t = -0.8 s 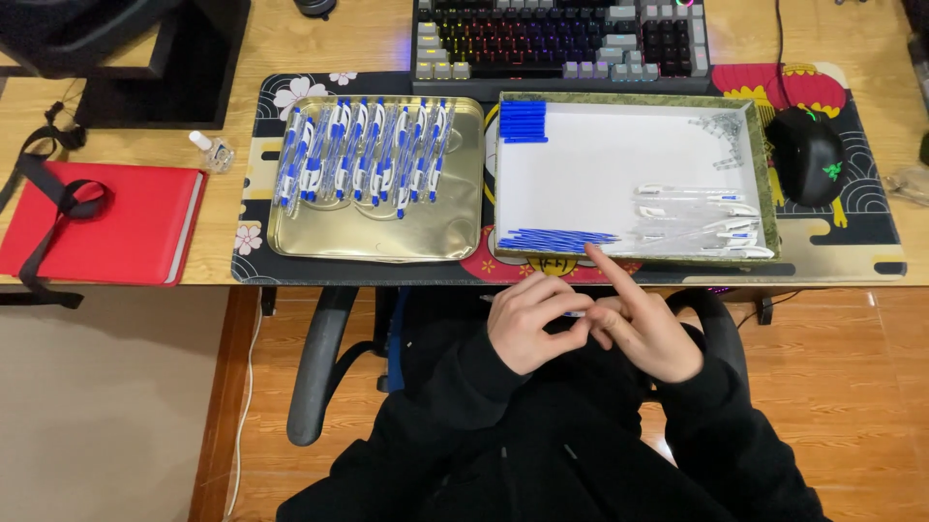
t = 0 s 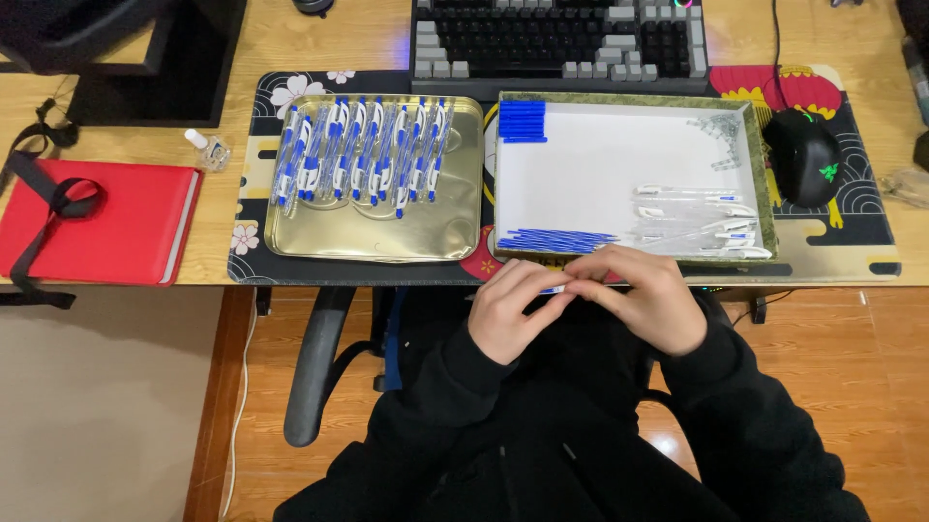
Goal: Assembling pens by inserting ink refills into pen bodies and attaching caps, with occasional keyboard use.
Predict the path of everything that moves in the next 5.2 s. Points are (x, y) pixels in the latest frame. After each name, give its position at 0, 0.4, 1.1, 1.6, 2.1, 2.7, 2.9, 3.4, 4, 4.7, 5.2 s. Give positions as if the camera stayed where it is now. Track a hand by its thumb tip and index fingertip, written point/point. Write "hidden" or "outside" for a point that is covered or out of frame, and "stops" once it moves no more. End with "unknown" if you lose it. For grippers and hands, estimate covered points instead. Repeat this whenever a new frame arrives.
clear pen barrel with white clip: (549, 290) (530, 277) (510, 269) (513, 280) (501, 269) (495, 268) (494, 272) (488, 271) (501, 281) (513, 290) (512, 290)
thin blue ink refill: hidden (545, 234) (552, 172) (588, 223) (541, 244) hidden hidden hidden hidden hidden hidden
blue pen plunger cap: (525, 141) (525, 141) (525, 141) (525, 141) (525, 141) (521, 141) (527, 144) (546, 204) (558, 264) (580, 273) (581, 274)
left hand: (568, 288)/(572, 274) (549, 274)/(558, 258) (532, 262)/(542, 249) (541, 270)/(545, 262) (526, 261)/(527, 245) (526, 257)/(522, 239) (528, 259)/(530, 246) (519, 253)/(525, 242) (535, 268)/(541, 255) (547, 285)/(557, 276) (549, 284)/(557, 273)
right hand: (570, 283)/(564, 267) (549, 243)/(550, 231) (567, 195)/(554, 171) (601, 209)/(625, 173) (566, 226)/(568, 205) (523, 184)/(515, 153) (530, 174)/(528, 157) (553, 210)/(534, 197) (551, 271)/(544, 268) (565, 286)/(548, 286) (567, 289)/(549, 287)

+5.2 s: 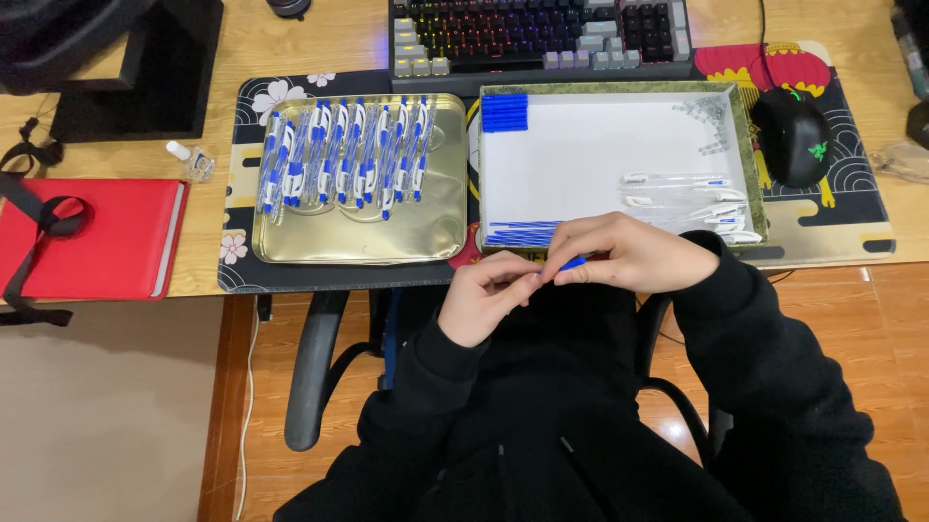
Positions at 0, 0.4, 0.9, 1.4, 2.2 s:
clear pen barrel with white clip: (501, 286) (506, 287) (499, 283) (494, 280) (503, 306)
blue pen plunger cap: (566, 267) (562, 267) (549, 260) (523, 257) (479, 259)
left hand: (537, 278)/(545, 266) (539, 282)/(546, 272) (537, 273)/(538, 260) (522, 265)/(530, 254) (484, 246)/(478, 284)
right hand: (553, 283)/(535, 281) (553, 282)/(530, 265) (551, 257)/(542, 252) (590, 241)/(566, 204) (769, 117)/(803, 94)

